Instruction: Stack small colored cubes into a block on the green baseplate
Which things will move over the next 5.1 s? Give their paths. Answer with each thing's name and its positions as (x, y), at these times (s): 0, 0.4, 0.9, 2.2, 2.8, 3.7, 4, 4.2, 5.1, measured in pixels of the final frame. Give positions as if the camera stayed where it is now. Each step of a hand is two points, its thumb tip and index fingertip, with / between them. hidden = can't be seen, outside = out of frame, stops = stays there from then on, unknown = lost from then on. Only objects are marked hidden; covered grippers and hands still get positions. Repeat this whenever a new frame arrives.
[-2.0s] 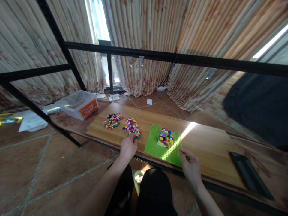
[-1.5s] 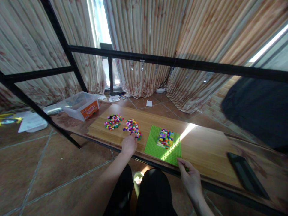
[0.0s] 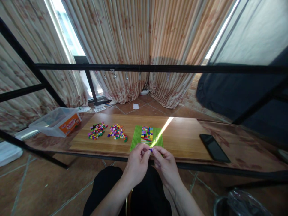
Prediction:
small purple cube: (151, 149) (147, 148) (136, 124) stops
left hand: (150, 151)/(151, 153) (147, 150)/(148, 152) (138, 125)/(137, 127) (141, 124)/(141, 125) stops
right hand: (155, 149)/(152, 151) (153, 147)/(152, 151) (156, 126)/(157, 127) (149, 129)/(149, 129) (149, 128)/(147, 128) (149, 128)/(148, 129) (150, 128)/(148, 130) (150, 128)/(148, 130) (150, 127)/(151, 127)

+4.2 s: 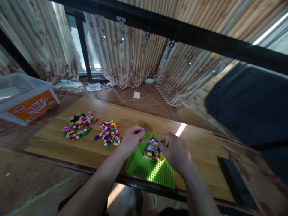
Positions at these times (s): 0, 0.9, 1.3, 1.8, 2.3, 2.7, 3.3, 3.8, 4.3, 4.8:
small purple cube: (145, 131) (145, 130) (145, 130) (144, 131) (145, 132) (148, 133) (151, 134) (165, 131) (161, 143) (159, 143)
left hand: (148, 131)/(146, 133) (146, 131)/(146, 133) (146, 131)/(145, 133) (146, 132)/(145, 133) (146, 132)/(145, 134) (149, 135)/(148, 135) (152, 136)/(151, 138) (150, 134)/(150, 136) (151, 137)/(151, 140) (150, 138)/(151, 141)
right hand: (161, 141)/(158, 143) (163, 139)/(162, 139) (161, 141)/(160, 138) (160, 141)/(159, 140) (159, 139)/(157, 140) (164, 135)/(160, 135) (152, 138)/(149, 133) (167, 133)/(164, 130) (163, 144)/(159, 144) (161, 143)/(155, 144)

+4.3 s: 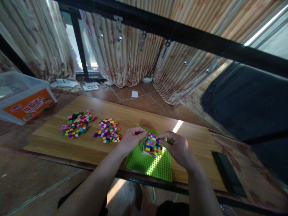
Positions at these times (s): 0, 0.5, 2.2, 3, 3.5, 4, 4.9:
small green cube: hidden hidden hidden (144, 129) (152, 133) (165, 138) (158, 143)
left hand: (149, 133)/(149, 136) (148, 135)/(149, 137) (146, 134)/(146, 136) (146, 128)/(145, 130) (154, 132)/(151, 135) (147, 133)/(148, 134) (149, 139)/(150, 138)

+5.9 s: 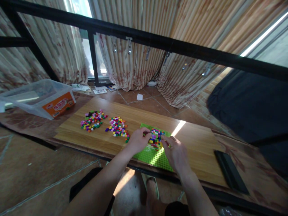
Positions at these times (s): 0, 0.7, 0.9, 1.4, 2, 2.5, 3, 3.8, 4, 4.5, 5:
small red cube: (126, 139) (125, 139) (125, 139) (135, 138) (152, 136) (161, 135) (160, 137) (162, 139) (160, 139) (158, 138) (158, 137)
small green cube: (127, 140) (127, 140) (127, 140) (128, 139) (151, 137) (152, 136) hidden hidden hidden hidden hidden
left hand: (151, 134)/(152, 134) (124, 136)/(128, 137) (125, 143)/(128, 141) (126, 138)/(128, 138) (152, 137)/(152, 133) (153, 137)/(154, 133) (149, 134)/(150, 134) (149, 136)/(150, 135) stops
right hand: (164, 140)/(160, 137) (170, 134)/(168, 134) (168, 134)/(166, 134) (165, 133)/(163, 133) (153, 138)/(149, 132) (163, 136)/(161, 135) (162, 137)/(159, 137) (163, 139)/(161, 139) (162, 139)/(159, 139) (161, 140)/(158, 139) (160, 139)/(156, 140)

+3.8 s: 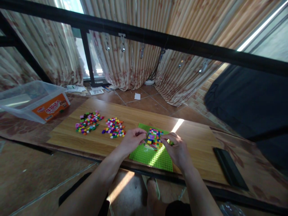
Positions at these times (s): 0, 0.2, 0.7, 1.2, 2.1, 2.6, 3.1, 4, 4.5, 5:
small green cube: hidden hidden hidden hidden (153, 137) (155, 138) (165, 136) (157, 137) hidden hidden
left hand: (147, 136)/(148, 135) (147, 136)/(148, 135) (147, 136)/(149, 136) (149, 137)/(149, 137) (156, 134)/(156, 137) (158, 137)/(157, 136) (150, 131)/(150, 131) (147, 135)/(148, 134) stops
right hand: (162, 139)/(159, 139) (160, 139)/(157, 139) (159, 140)/(156, 139) (158, 139)/(155, 140) (154, 141)/(153, 137) (157, 140)/(154, 138) (167, 138)/(163, 137) (159, 139)/(157, 139) (162, 136)/(162, 134) (158, 136)/(160, 133)

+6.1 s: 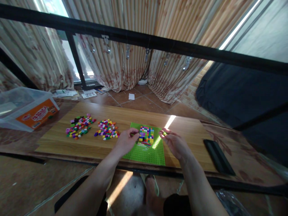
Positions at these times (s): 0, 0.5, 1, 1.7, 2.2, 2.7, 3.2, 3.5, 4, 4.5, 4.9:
left hand: (139, 134)/(141, 134) (139, 134)/(141, 134) (139, 135)/(141, 134) (139, 135)/(141, 134) (139, 135)/(141, 135) (139, 136)/(141, 135) (139, 136)/(141, 135) (139, 136)/(141, 135) (140, 136)/(141, 136) (139, 136)/(140, 136) (122, 129)/(124, 127)
right hand: (164, 135)/(165, 132) (160, 135)/(161, 131) (162, 132)/(158, 133) (157, 137)/(153, 136) (157, 136)/(154, 134) (152, 139)/(153, 136) (156, 134)/(156, 133) (153, 131)/(154, 131) (151, 132)/(153, 131) (153, 133)/(153, 131) (164, 127)/(163, 129)

